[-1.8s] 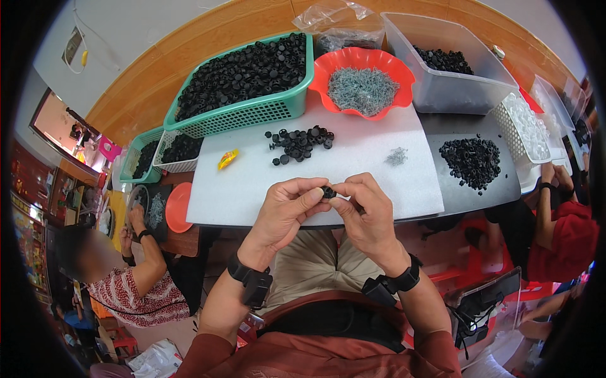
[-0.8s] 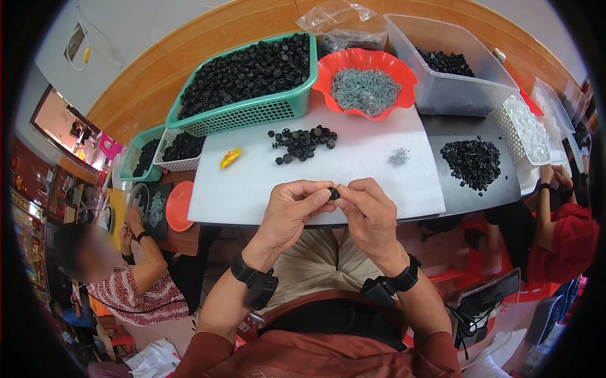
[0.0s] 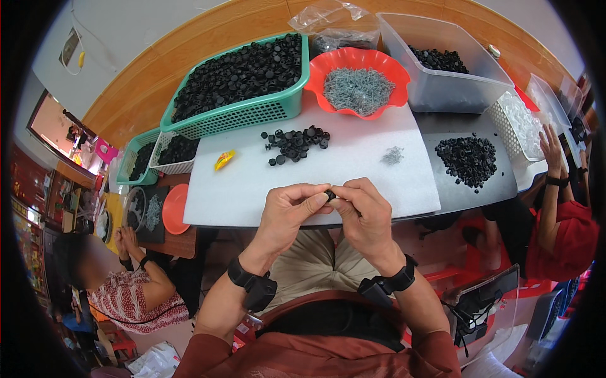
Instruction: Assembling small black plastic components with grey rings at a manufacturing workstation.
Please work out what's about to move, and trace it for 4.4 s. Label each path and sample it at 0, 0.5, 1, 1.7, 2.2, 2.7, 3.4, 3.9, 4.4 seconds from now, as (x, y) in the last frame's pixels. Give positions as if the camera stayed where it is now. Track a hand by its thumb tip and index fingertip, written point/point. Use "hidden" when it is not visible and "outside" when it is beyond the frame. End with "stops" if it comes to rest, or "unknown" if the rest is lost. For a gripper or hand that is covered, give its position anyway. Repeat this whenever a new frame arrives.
black plastic cap assembly: (329, 196) (333, 192) (328, 198) (333, 206) (311, 189) (194, 97) hidden hidden hidden
small black plastic disc: (273, 162) (273, 162) (273, 162) (273, 162) (273, 162) (273, 162) (272, 162) (283, 177) (318, 187)
left hand: (323, 198)/(330, 189) (327, 198)/(333, 182) (322, 201)/(327, 186) (324, 207)/(326, 197) (308, 194)/(306, 184) (193, 101)/(190, 97) (275, 168)/(274, 156) (286, 182)/(286, 172) (320, 191)/(322, 182)
right hand: (334, 199)/(334, 188) (334, 198)/(340, 189) (330, 205)/(335, 190) (330, 213)/(330, 198) (327, 213)/(331, 192) (330, 209)/(332, 193) (332, 207)/(333, 194) (338, 208)/(337, 196) (417, 164)/(413, 153)

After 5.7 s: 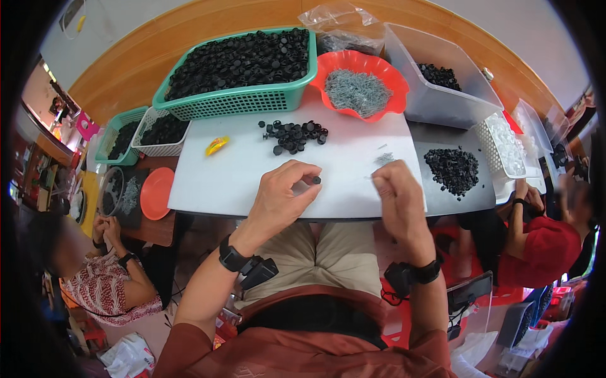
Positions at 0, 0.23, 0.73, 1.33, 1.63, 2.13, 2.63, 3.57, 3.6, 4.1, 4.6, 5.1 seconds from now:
small black plastic disc: (315, 180) (317, 183) (318, 182) (318, 186) (322, 189) (326, 182) (332, 182) (338, 183) (340, 181) (346, 178) stops
thin metal pin: (369, 177) (328, 188) (326, 184) hidden hidden hidden hidden (331, 179) (333, 177) (338, 175) stops
round black plastic cap: (277, 150) (277, 150) (277, 150) (277, 150) (277, 150) (277, 150) (277, 150) (277, 150) (277, 150) (277, 148) (284, 157) (295, 162)
left hand: (317, 189)/(318, 172) (319, 192)/(316, 168) (319, 191)/(318, 168) (319, 195)/(320, 181) (322, 196)/(324, 182) (317, 185)/(321, 171) (320, 183)/(325, 173) (311, 176)/(310, 168) (306, 172)/(303, 163) (277, 157)/(274, 144) (281, 166)/(284, 151) (294, 171)/(294, 156)
right hand: (376, 180)/(378, 177) (339, 190)/(340, 186) (331, 187)/(333, 182) (327, 190)/(329, 186) (329, 189)/(329, 185) (331, 194)/(333, 177) (329, 194)/(334, 178) (333, 189)/(341, 178) (334, 188)/(343, 177) (340, 184)/(348, 175) stops

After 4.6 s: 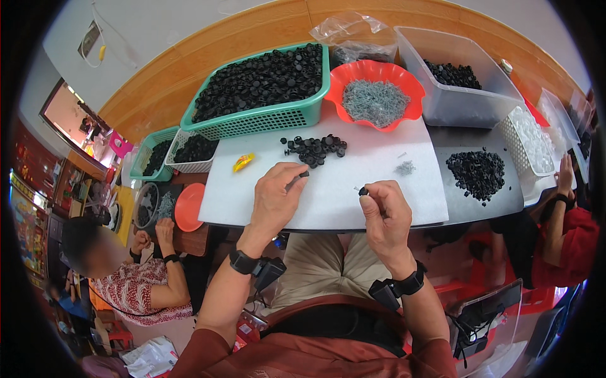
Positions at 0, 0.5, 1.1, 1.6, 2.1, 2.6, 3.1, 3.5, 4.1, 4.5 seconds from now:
small black plastic disc: (364, 191) (363, 192) (360, 195) (356, 196) (353, 198) (353, 199) hidden hidden hidden hidden
round black plastic cap: (304, 174) (314, 178) (337, 190) (341, 191) (345, 195) (349, 196) stops
left hand: (303, 182)/(305, 167) (314, 187)/(314, 172) (326, 189)/(335, 179) (329, 188)/(339, 180) (332, 192)/(343, 185) (336, 195)/(345, 186) (339, 197)/(348, 191) (342, 200)/(349, 189) stops
right hand: (361, 197)/(367, 189) (360, 199)/(365, 191) (357, 203)/(363, 192) (354, 203)/(360, 192) (351, 205)/(357, 194) (352, 207)/(355, 197) (352, 206)/(357, 195) stops

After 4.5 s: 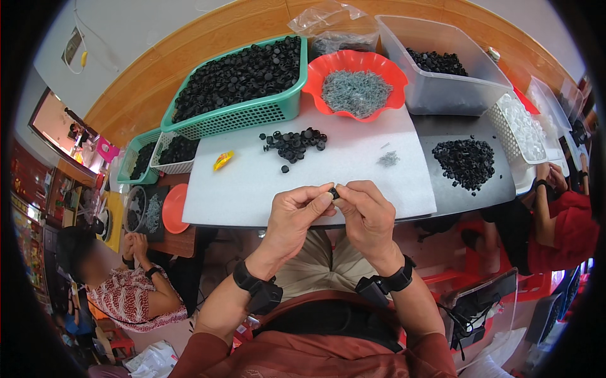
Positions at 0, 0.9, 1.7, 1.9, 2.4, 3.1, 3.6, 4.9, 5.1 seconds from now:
round black plastic cap: (333, 193) (328, 196) (174, 107) (166, 109) hidden hidden hidden hidden hidden
small black plastic disc: (284, 168) (284, 168) (284, 168) (284, 168) (284, 168) (287, 169) (302, 185) (332, 181) (342, 182)
thin metal pin: hidden hidden hidden hidden hidden hidden hidden (367, 167) (354, 180)
left hand: (326, 197)/(333, 184) (321, 199)/(327, 189) (181, 105)/(178, 103) (167, 110)/(165, 108) (181, 113)/(180, 107) (291, 176)/(291, 165) (305, 189)/(306, 181) (330, 187)/(335, 181) (339, 186)/(345, 180)
right hand: (338, 199)/(340, 187) (330, 209)/(339, 185) (336, 205)/(339, 195) (336, 202)/(340, 195) (340, 204)/(343, 200) (337, 202)/(339, 196) (366, 194)/(368, 187) (372, 168)/(376, 157) (360, 180)/(366, 169)

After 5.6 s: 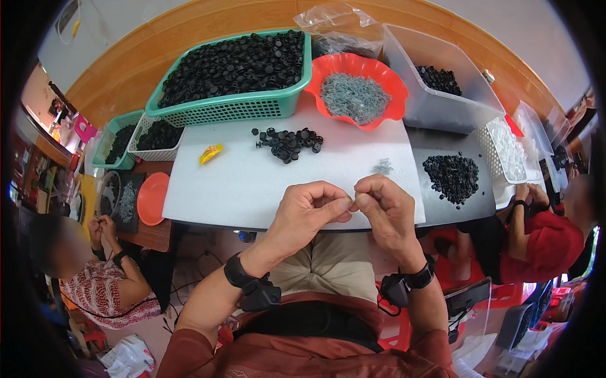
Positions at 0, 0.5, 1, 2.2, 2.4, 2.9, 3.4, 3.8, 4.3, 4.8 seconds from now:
thin metal pin: (354, 200) hidden hidden hidden hidden hidden hidden hidden (342, 192) (343, 194)
left hand: (346, 201)/(350, 199) (345, 205)/(350, 205) (336, 203)/(347, 202) (336, 210)/(341, 203) (337, 210)/(342, 202) (333, 202)/(340, 199) (328, 200)/(337, 190) (331, 200)/(336, 192) (259, 142)/(261, 128) (259, 142)/(269, 133)
right hand: (355, 200)/(356, 192) (357, 209)/(353, 201) (355, 210)/(353, 208) (349, 215)/(348, 202) (343, 220)/(347, 201) (342, 215)/(345, 191) (341, 208)/(345, 197) (342, 205)/(347, 193) (346, 201)/(350, 191) (347, 203)/(352, 193)

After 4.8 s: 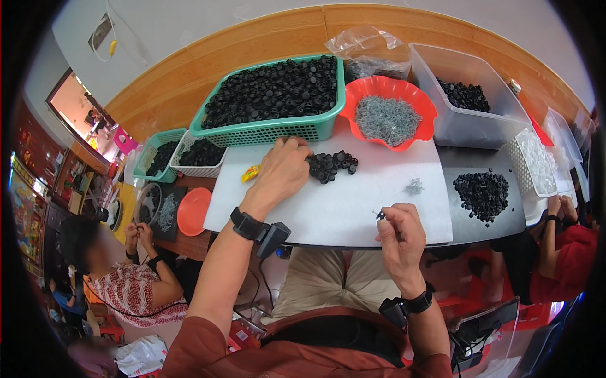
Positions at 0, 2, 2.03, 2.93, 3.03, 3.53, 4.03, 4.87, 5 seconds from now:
small black plastic disc: (381, 215) (371, 217) (371, 217) (361, 216) (360, 216) (359, 216) (359, 219) hidden hidden
thin metal pin: (375, 213) (364, 215) (364, 215) (356, 214) hidden hidden hidden hidden hidden
round black plastic cap: (309, 157) (348, 213) (348, 213) (351, 212) (351, 212) (354, 216) (356, 216) (358, 222) (358, 222)
left hand: (298, 164)/(307, 156) (346, 223)/(349, 209) (346, 223)/(349, 208) (349, 222)/(354, 206) (349, 222)/(354, 205) (349, 227)/(357, 209) (348, 218)/(354, 208) (352, 223)/(356, 213) (352, 225)/(356, 216)
right hand: (378, 221)/(383, 211) (369, 223)/(371, 214) (369, 223)/(371, 214) (358, 224)/(363, 211) (358, 223)/(363, 212) (359, 224)/(363, 212) (358, 225)/(361, 213) (360, 228)/(363, 215) (362, 229)/(364, 218)

